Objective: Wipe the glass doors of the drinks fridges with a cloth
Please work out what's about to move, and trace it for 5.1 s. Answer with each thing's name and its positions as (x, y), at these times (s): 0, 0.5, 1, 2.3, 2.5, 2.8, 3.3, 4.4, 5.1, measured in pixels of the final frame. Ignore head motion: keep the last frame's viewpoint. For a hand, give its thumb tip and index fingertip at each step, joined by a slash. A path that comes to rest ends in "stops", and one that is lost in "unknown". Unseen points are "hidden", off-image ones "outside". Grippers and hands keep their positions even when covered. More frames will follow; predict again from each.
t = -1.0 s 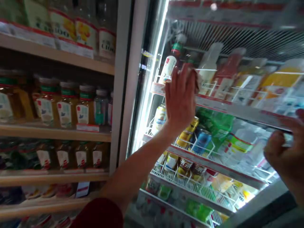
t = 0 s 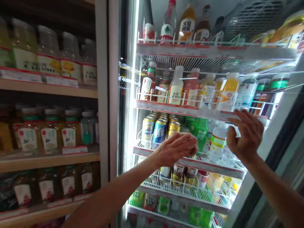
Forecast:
crumpled beige cloth: (191, 144) (176, 133) (142, 110) outside (226, 114) (288, 120) (256, 138) (177, 123) (237, 125)
left hand: (175, 141)/(185, 136) (165, 136)/(174, 129) (150, 125)/(153, 115) (164, 122)/(161, 108) (164, 121)/(162, 107) (161, 127)/(161, 113) (145, 134)/(144, 121) unknown
right hand: (228, 129)/(226, 120) (230, 129)/(227, 120) (230, 129)/(226, 120) (280, 122)/(285, 109) (216, 128)/(220, 114) (257, 125)/(263, 111) (231, 143)/(240, 128) (172, 139)/(172, 126) (218, 135)/(230, 122)

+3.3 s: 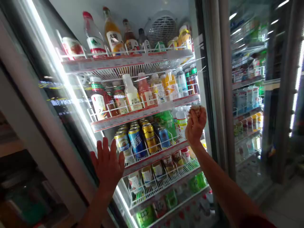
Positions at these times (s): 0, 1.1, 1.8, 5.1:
crumpled beige cloth: (195, 111) (145, 126) (183, 107) (141, 108)
right hand: (186, 120)/(186, 109) (148, 141)/(141, 132) (177, 119)/(178, 108) (178, 106)/(179, 95)

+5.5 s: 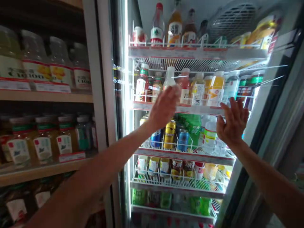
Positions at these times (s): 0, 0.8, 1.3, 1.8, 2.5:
crumpled beige cloth: (176, 91) (146, 91) (168, 130) (173, 138) (172, 71)
left hand: (170, 105)/(177, 92) (147, 111)/(151, 99) (155, 136)/(167, 132) (160, 140)/(173, 138) (171, 93)/(179, 81)

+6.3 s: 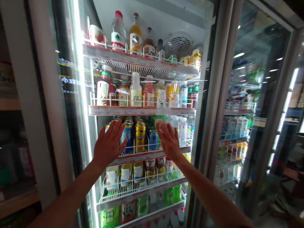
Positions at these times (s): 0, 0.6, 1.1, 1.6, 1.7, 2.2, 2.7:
crumpled beige cloth: (160, 124) (199, 129) (190, 132) (197, 131) (173, 139) (149, 154) (135, 170)
left hand: (128, 140)/(126, 125) (127, 140)/(126, 126) (129, 150)/(125, 137) (128, 151)/(124, 138) (128, 151)/(124, 138) (127, 152)/(124, 139) (121, 158)/(121, 144)
right hand: (164, 137)/(161, 128) (187, 139)/(191, 129) (180, 141)/(187, 132) (183, 140)/(189, 131) (168, 155)/(172, 144) (153, 168)/(152, 156) (141, 177)/(134, 169)

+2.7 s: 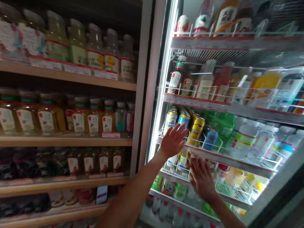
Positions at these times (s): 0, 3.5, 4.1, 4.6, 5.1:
crumpled beige cloth: (193, 159) (127, 217) (194, 153) (211, 165) (187, 139)
left hand: (184, 142)/(187, 131) (126, 201)/(129, 201) (171, 153)/(171, 140) (175, 161)/(178, 148) (161, 154)/(164, 142)
right hand: (196, 168)/(195, 158) (138, 207)/(132, 199) (204, 158)/(195, 151) (222, 162)/(209, 156) (193, 145)/(183, 138)

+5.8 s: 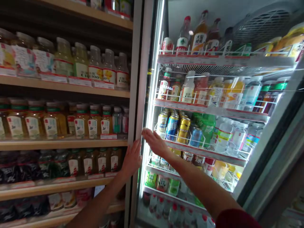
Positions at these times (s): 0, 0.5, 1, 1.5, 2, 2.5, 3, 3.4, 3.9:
crumpled beige cloth: (145, 133) (179, 151) (202, 157) (244, 150) (271, 149) (237, 126) (193, 127) (190, 114) (181, 119)
left hand: (138, 155)/(142, 143) (165, 156)/(169, 146) (184, 159)/(189, 148) (192, 161)/(197, 151) (192, 162)/(197, 152) (179, 150)/(186, 140) (167, 143)/(171, 133) (160, 138)/(163, 128) (164, 132)/(167, 121)
right hand: (151, 142)/(144, 135) (186, 154)/(177, 147) (210, 159)/(200, 152) (243, 160)/(240, 150) (257, 159)/(267, 149) (220, 141)/(225, 130) (194, 142)/(189, 131) (187, 130)/(184, 118) (181, 128)/(177, 116)

